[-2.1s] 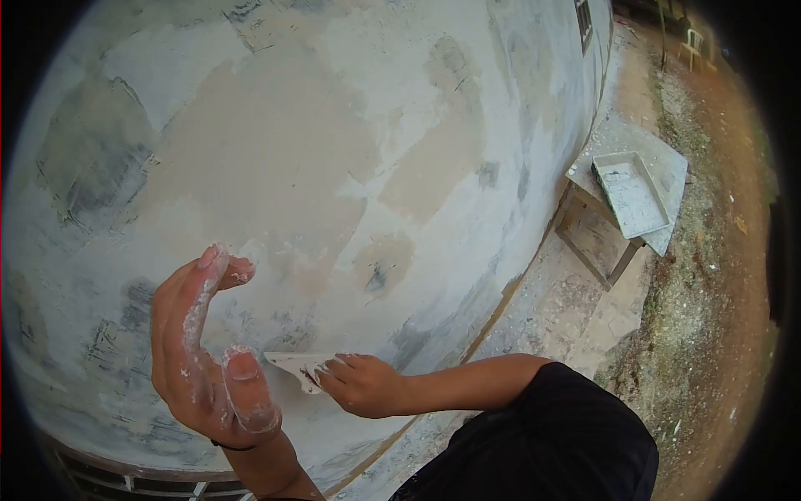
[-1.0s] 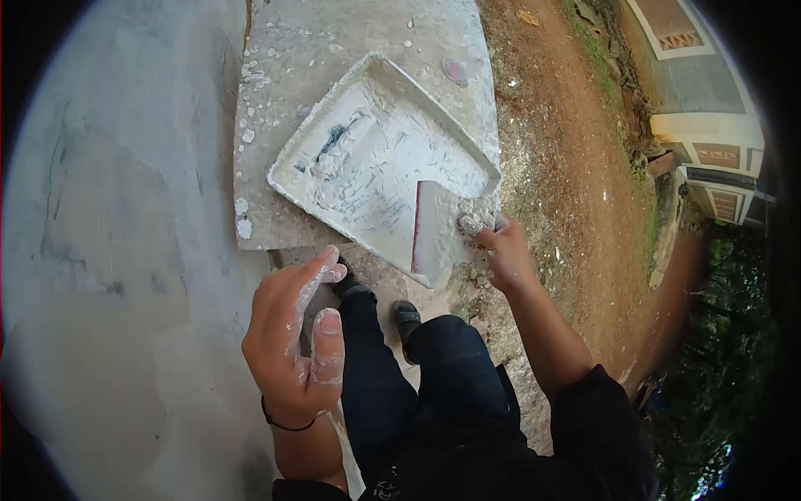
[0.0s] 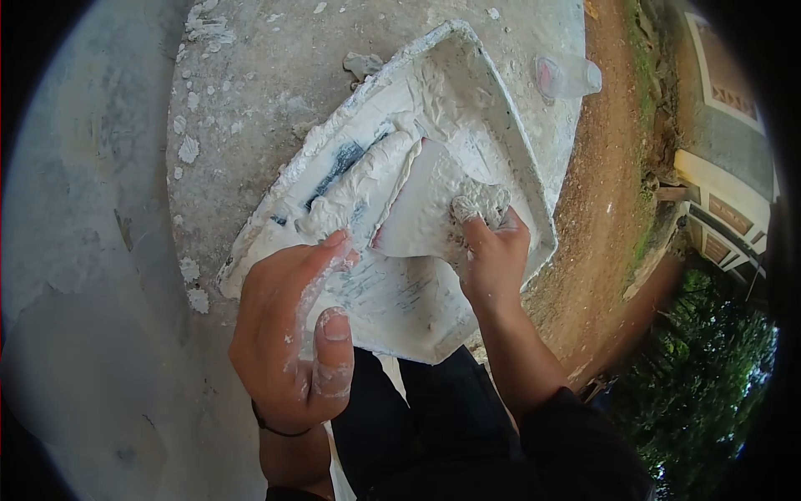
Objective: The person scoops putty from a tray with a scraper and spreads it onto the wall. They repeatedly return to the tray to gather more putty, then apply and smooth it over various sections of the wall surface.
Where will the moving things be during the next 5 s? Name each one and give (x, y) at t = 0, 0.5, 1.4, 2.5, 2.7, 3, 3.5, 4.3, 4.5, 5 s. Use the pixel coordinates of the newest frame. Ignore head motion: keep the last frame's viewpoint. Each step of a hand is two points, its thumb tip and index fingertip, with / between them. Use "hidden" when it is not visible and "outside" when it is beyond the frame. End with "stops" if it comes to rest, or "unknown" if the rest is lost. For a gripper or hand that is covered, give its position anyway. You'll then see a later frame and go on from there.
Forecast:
putty-covered scraper: (432, 207) (432, 186) (363, 229) (352, 195) (366, 193) (397, 222) (380, 218) (345, 188) (361, 205) (349, 197)
left hand: (339, 310)/(328, 244) (330, 354)/(317, 293) (282, 424)/(246, 343) (286, 401)/(262, 349) (286, 396)/(261, 344) (291, 415)/(263, 351) (308, 408)/(282, 348) (306, 443)/(271, 376) (280, 434)/(249, 380) (283, 425)/(255, 360)
right hand: (465, 213)/(462, 202) (463, 189)/(463, 179) (415, 260)/(384, 235) (412, 239)/(384, 227) (416, 236)/(388, 223) (446, 271)/(423, 262) (420, 260)/(397, 252) (397, 234)/(365, 219) (413, 239)/(386, 222) (399, 223)/(376, 205)

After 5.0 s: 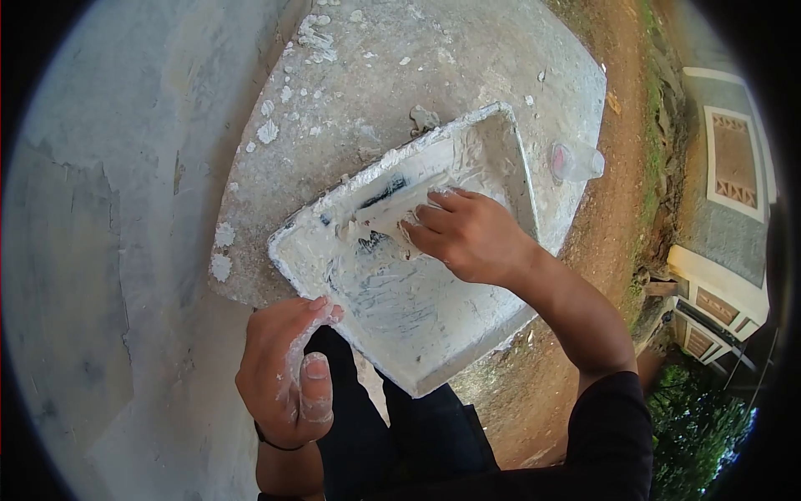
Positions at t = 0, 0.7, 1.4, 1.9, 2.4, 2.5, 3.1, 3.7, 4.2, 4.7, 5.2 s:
putty-covered scraper: (398, 213) (404, 196) (407, 225) (427, 219) (439, 209) (449, 188) (474, 182) (483, 187) (489, 193) (480, 196) (423, 266)
left hand: (314, 362)/(309, 298) (351, 341)/(353, 276) (318, 280)/(305, 211) (319, 280)/(314, 221) (339, 280)/(335, 225) (344, 279)/(340, 223) (343, 295)/(342, 242) (346, 314)/(349, 249) (349, 323)/(348, 274) (351, 326)/(353, 276) (332, 321)/(330, 272)
right hand: (432, 242)/(417, 224) (430, 243)/(412, 220) (420, 284)/(403, 267) (464, 244)/(442, 220) (468, 244)/(450, 218) (475, 234)/(457, 204) (496, 238)/(487, 202) (500, 232)/(496, 198) (511, 220)/(507, 199) (498, 235)/(493, 208) (464, 308)/(444, 292)

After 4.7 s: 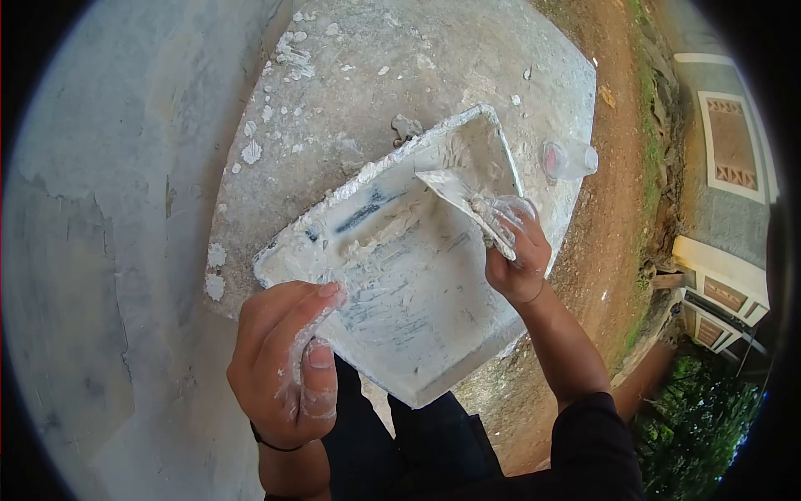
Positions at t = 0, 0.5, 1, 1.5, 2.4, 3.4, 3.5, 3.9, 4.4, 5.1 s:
putty-covered scraper: (466, 203) (409, 278) (404, 257) (399, 249) (381, 266) hidden hidden outside (493, 424) (408, 285)
left hand: (321, 345)/(322, 295) (302, 340)/(300, 291) (306, 339)/(300, 289) (317, 346)/(304, 289) (265, 437)/(246, 387) unknown
right hand: (487, 241)/(478, 214) (455, 319)/(431, 304) (435, 304)/(414, 292) (431, 305)/(408, 291) (427, 294)/(396, 285) unknown

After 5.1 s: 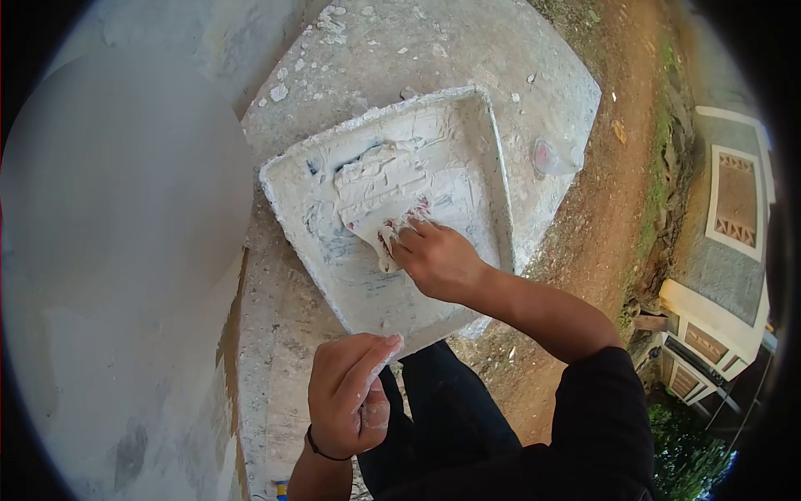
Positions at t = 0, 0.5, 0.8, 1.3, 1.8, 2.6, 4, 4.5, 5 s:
putty-covered scraper: (388, 223) (398, 176) (374, 226) (273, 455) hidden hidden hidden hidden hidden
left hand: (372, 380)/(390, 339) (341, 359)/(342, 321) (338, 372)/(340, 332) outside unknown
right hand: (408, 262)/(404, 252) (433, 193)/(415, 179) (413, 246)/(388, 228) (339, 477)/(285, 436) unknown

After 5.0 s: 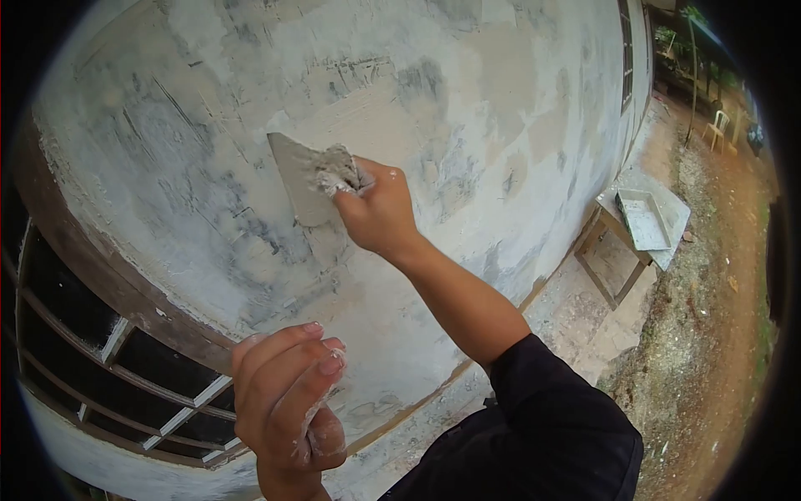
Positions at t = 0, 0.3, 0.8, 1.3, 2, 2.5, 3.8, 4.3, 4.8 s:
putty-covered scraper: (313, 175) (435, 110) (267, 204) (410, 117) (297, 170) (379, 172) (386, 231) (413, 143) (331, 245)
left hand: (324, 396)/(338, 356) (350, 305)/(377, 271) (286, 402)/(276, 353) (406, 279)/(408, 229) (310, 363)/(326, 327) (361, 364)/(352, 308) (352, 328)/(346, 277) (309, 385)/(305, 339) (317, 376)/(320, 343)
right hand: (338, 189)/(330, 177) (461, 114)/(454, 101) (269, 255)/(262, 229) (438, 117)/(431, 106) (287, 218)/(283, 199) (410, 209)/(397, 181) (400, 266)/(391, 258) (415, 177)/(418, 162) (345, 266)/(343, 255)

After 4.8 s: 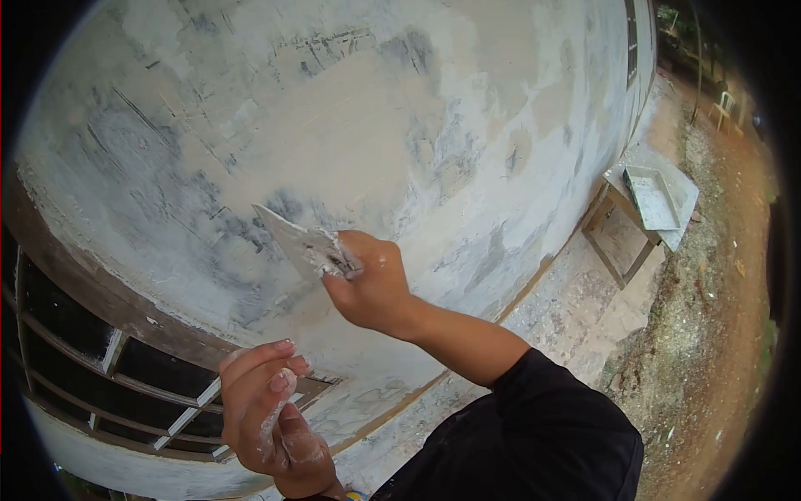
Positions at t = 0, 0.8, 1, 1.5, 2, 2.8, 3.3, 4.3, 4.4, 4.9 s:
putty-covered scraper: (310, 244) (239, 214) (240, 282) (446, 180) (262, 269) (411, 196) (237, 292) (374, 183) (326, 204) (229, 328)
left hand: (283, 409)/(285, 374) (239, 442)/(214, 394) (233, 463)/(209, 423) (312, 388)/(313, 342) (235, 445)/(217, 407) (272, 292)/(271, 246) (179, 361)/(170, 311) (168, 295)/(171, 247) (161, 319)/(159, 269) (145, 308)/(144, 254)
right hand: (328, 266)/(324, 254) (237, 267)/(231, 247) (261, 305)/(256, 286) (469, 189)/(464, 173) (263, 311)/(259, 299) (434, 208)/(428, 192) (240, 334)/(232, 325) (374, 219)/(376, 206) (323, 246)/(322, 241) (253, 348)/(245, 329)

